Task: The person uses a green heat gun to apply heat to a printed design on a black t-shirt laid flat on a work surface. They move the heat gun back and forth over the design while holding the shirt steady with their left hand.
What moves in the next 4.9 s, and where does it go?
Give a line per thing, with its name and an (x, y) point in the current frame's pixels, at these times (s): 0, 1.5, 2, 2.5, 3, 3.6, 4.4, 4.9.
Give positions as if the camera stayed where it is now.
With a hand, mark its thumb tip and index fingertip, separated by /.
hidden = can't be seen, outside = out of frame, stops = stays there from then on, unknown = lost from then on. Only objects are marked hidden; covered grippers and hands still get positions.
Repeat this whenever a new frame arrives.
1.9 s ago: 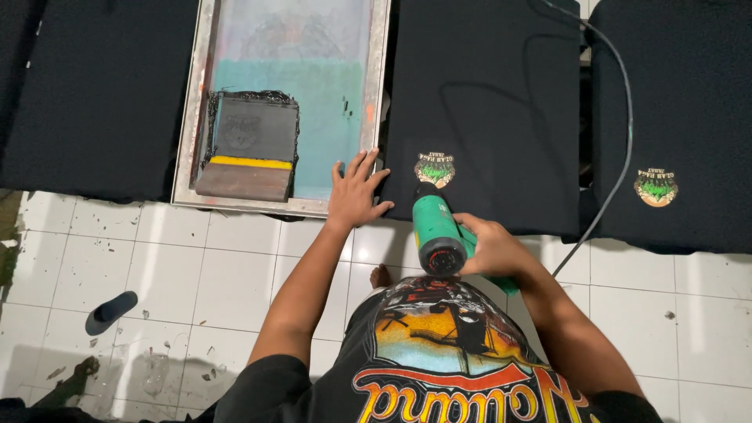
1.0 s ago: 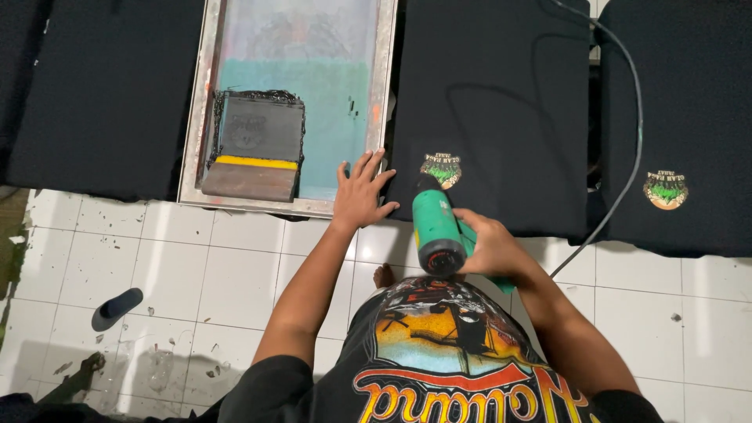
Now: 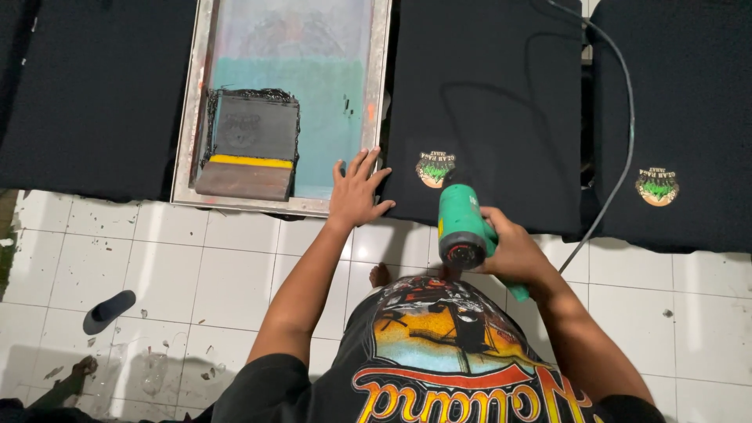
green heat gun: (463, 226) (449, 238) (442, 233) (440, 224) (445, 215) (445, 226) (451, 223) (458, 214)
right hand: (471, 272)/(471, 214) (451, 280)/(458, 222) (435, 270)/(451, 217) (430, 262)/(446, 210) (443, 260)/(451, 205) (451, 267)/(451, 210) (461, 268)/(454, 214) (461, 263)/(459, 210)

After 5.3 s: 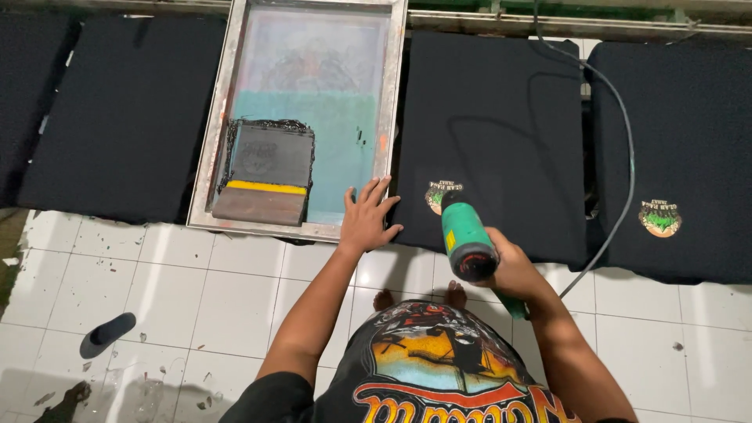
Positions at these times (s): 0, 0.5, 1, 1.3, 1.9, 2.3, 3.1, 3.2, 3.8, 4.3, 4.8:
green heat gun: (469, 241) (466, 243) (467, 244) (466, 249) (472, 236) (472, 239) (471, 239) (470, 247) (484, 249) (478, 261) (481, 250)
right hand: (468, 289)/(469, 237) (468, 288)/(472, 239) (466, 291)/(468, 243) (470, 295)/(469, 244) (469, 284)/(473, 238) (469, 286)/(472, 238) (465, 285)/(469, 238) (467, 296)/(468, 245) (475, 293)/(480, 245) (473, 304)/(473, 254) (470, 296)/(476, 247)

